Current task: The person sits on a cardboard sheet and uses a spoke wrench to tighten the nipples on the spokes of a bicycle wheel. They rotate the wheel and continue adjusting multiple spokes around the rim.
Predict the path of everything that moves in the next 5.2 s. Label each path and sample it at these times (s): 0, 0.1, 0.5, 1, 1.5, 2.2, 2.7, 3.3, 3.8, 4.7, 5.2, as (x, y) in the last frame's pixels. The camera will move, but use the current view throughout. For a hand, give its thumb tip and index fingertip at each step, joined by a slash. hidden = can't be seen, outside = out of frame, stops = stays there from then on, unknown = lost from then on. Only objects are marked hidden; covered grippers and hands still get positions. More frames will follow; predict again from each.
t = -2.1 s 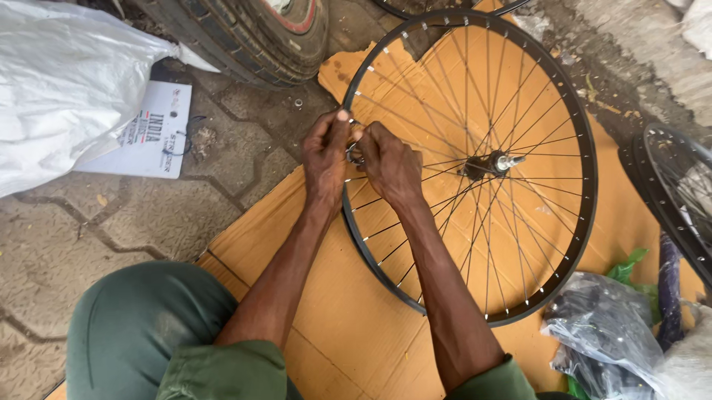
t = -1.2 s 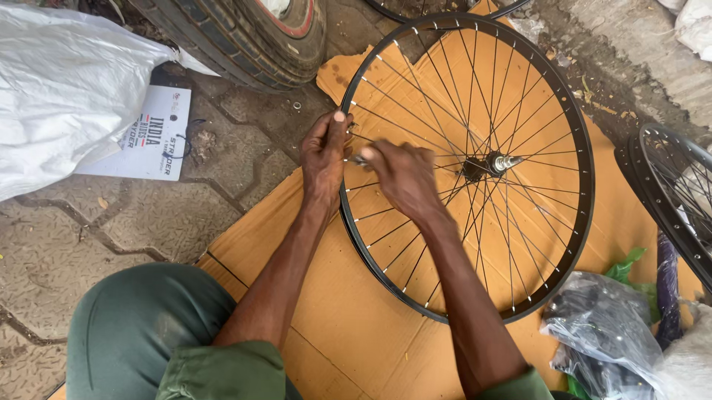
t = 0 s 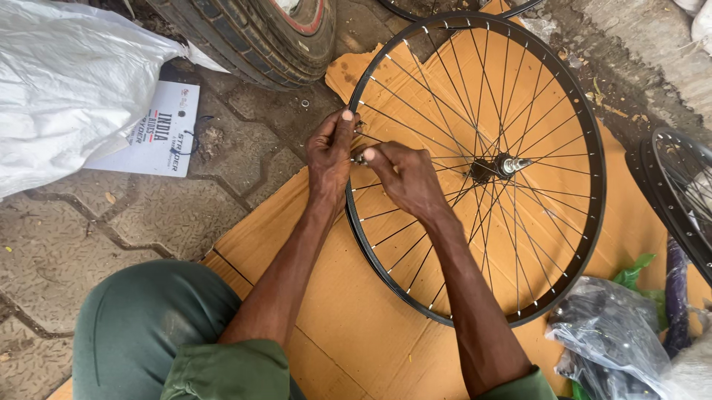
round metal spoke wrench: (360, 158) (363, 161) (365, 156) (377, 111) (382, 132) (377, 134) (363, 131) (364, 160) (360, 147) (359, 144) (380, 167)
left hand: (347, 113)/(358, 113) (349, 114)/(357, 110) (352, 113)/(361, 109) (354, 113)/(363, 110) (348, 115)/(352, 132) (348, 115)/(346, 138) (346, 116)/(347, 137) (347, 113)/(347, 133) (347, 115)/(354, 125) (346, 117)/(336, 149) (348, 115)/(336, 143)
right hand: (360, 153)/(363, 156) (364, 146)/(370, 156) (362, 166)/(373, 164) (375, 117)/(387, 114) (371, 142)/(378, 131) (364, 144)/(379, 134) (360, 148)/(378, 144) (373, 151)/(373, 160) (364, 165)/(368, 160) (358, 149)/(370, 152) (370, 176)/(376, 163)

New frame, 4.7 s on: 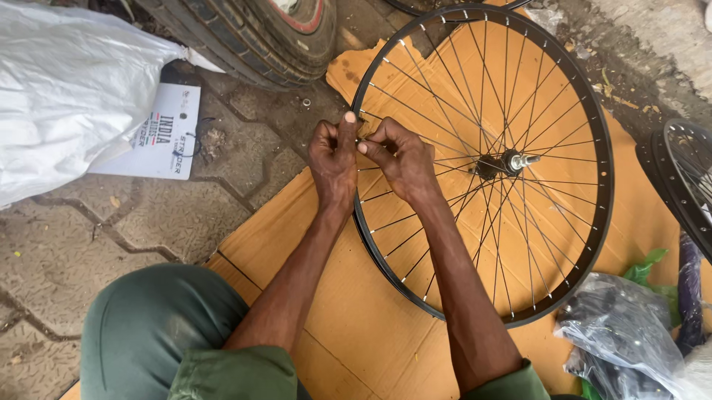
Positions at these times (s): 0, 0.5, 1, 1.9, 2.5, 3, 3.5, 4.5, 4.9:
round metal spoke wrench: (362, 142) (383, 165) (360, 165) (374, 128) (363, 136) (383, 163) (363, 163) (361, 130) (390, 139)
left hand: (348, 115)/(338, 148) (350, 113)/(339, 142) (351, 112)/(344, 139) (355, 110)/(363, 105) (349, 114)/(346, 141) (352, 112)/(349, 137) (351, 112)/(346, 136) (348, 116)/(339, 141) (350, 111)/(343, 136)
right hand: (360, 147)/(372, 150) (373, 175)/(379, 161) (368, 175)/(369, 171) (367, 138)/(372, 132) (359, 144)/(372, 144) (375, 177)/(376, 156) (366, 166)/(376, 170) (358, 135)/(373, 145) (381, 149)/(393, 125)

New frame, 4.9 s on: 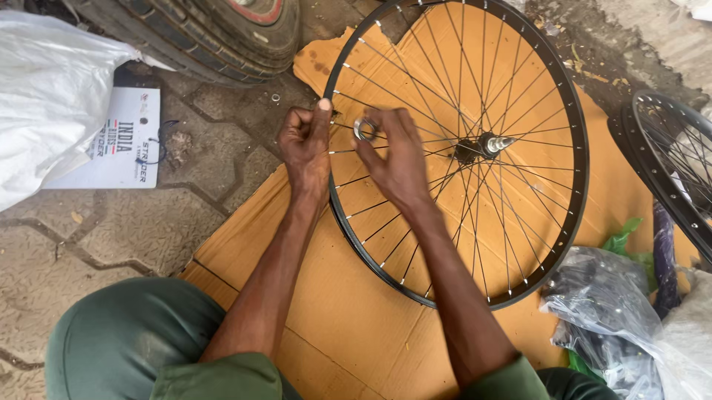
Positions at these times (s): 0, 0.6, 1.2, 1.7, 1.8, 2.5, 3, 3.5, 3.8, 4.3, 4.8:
round metal spoke wrench: (365, 129) (340, 153) (356, 133) (339, 136) (336, 136) (340, 160) (357, 136) (336, 137) (339, 142) (335, 139) (341, 139)
left hand: (322, 103)/(317, 129) (321, 104)/(314, 130) (322, 104)/(318, 137) (322, 106)/(310, 140) (320, 106)/(310, 138) (321, 102)/(314, 130) (328, 102)/(332, 104) (322, 103)/(330, 114) (323, 103)/(329, 108) (320, 104)/(329, 109) (324, 103)/(332, 104)
right hand: (357, 140)/(367, 115) (333, 171)/(351, 170) (349, 146)/(352, 124) (337, 154)/(353, 148) (336, 153)/(346, 142) (335, 177)/(347, 173) (354, 155)/(361, 131) (327, 139)/(340, 138) (344, 143)/(343, 132) (335, 157)/(351, 151) (346, 146)/(342, 130)

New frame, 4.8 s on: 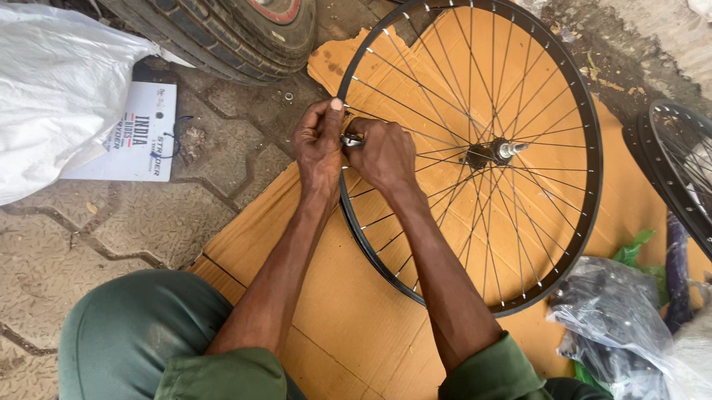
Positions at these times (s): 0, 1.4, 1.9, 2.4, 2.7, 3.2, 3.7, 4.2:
black spoked bicycle wheel: (471, 154) (473, 154) (474, 153) (467, 154) (464, 154) (460, 163) (498, 143) (661, 93)
round metal spoke wrench: (352, 140) (355, 113) (378, 111) (403, 109) stops
left hand: (336, 103)/(344, 105) (337, 105)/(344, 116) (338, 105)/(344, 113) (368, 113)/(367, 112) (361, 114)/(361, 115) (355, 124)/(349, 115) (379, 102)/(366, 65) (400, 62)/(477, 39)
right hand: (356, 147)/(353, 131) (353, 99)/(366, 117) (374, 126)/(376, 120) (410, 213)/(442, 192) (428, 239)/(473, 234) (449, 248)/(461, 251) (508, 281)/(523, 279) (668, 298)/(676, 285)

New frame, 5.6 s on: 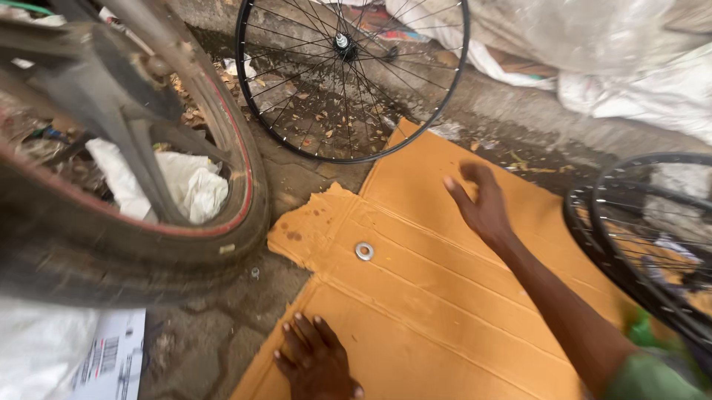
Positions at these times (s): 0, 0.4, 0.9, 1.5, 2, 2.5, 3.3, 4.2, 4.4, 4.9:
round metal spoke wrench: (364, 251) (364, 251) (364, 251) (364, 251) (364, 251) outside (459, 335) (436, 347) (434, 348) (421, 338)
black spoked bicycle wheel: (350, 50) (348, 68) (443, 99) (411, 286) (411, 272) (405, 270) (408, 270) (403, 264) (405, 266) (408, 278)
left hand: (339, 352)/(316, 316) (324, 341)/(312, 326) (359, 378)/(317, 312) (297, 275)/(306, 261) (320, 290)/(318, 287) (312, 285)/(314, 290) (307, 293)/(305, 311) (303, 293)/(308, 303) (306, 298)/(312, 303) (295, 287)/(305, 285)
right hand: (449, 183)/(465, 167) (416, 120)/(428, 120) (523, 109)/(542, 108) (429, 392)/(443, 361) (344, 308)/(368, 273) outside (444, 338)/(473, 320) (426, 354)/(458, 310) (423, 355)/(453, 312) (411, 345)/(414, 311)

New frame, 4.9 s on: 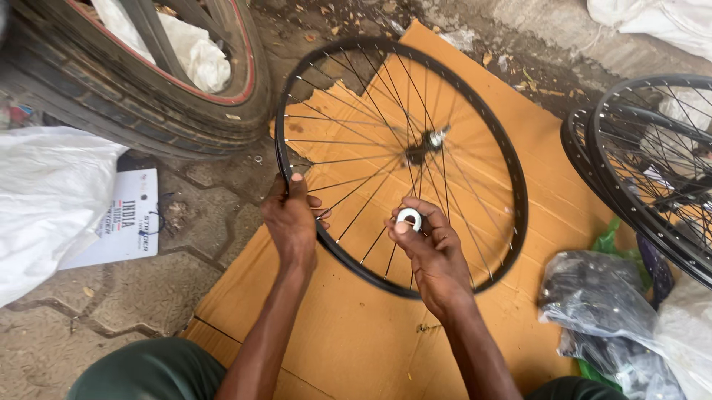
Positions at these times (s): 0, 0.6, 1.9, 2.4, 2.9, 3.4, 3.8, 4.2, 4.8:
round metal spoke wrench: (408, 220) (372, 182) (315, 171) (300, 168) (307, 166) (311, 167) (305, 168) (325, 187) (310, 195)
black spoked bicycle wheel: (403, 164) (409, 196) (411, 194) (413, 194) stops
left hand: (296, 174)/(305, 176) (268, 174)/(279, 169) (279, 172)/(296, 181) (279, 167)/(297, 180) (283, 167)/(299, 181) (284, 165)/(301, 180) (281, 163)/(302, 181) (276, 159)/(295, 192) (262, 166)/(295, 169)
right hand: (399, 230)/(404, 205) (359, 197)/(373, 170) (317, 186)/(312, 167) (301, 182)/(301, 168) (311, 177)/(328, 155) (318, 178)/(328, 164) (311, 181)/(319, 172) (329, 204)/(322, 175) (311, 206)/(313, 198)

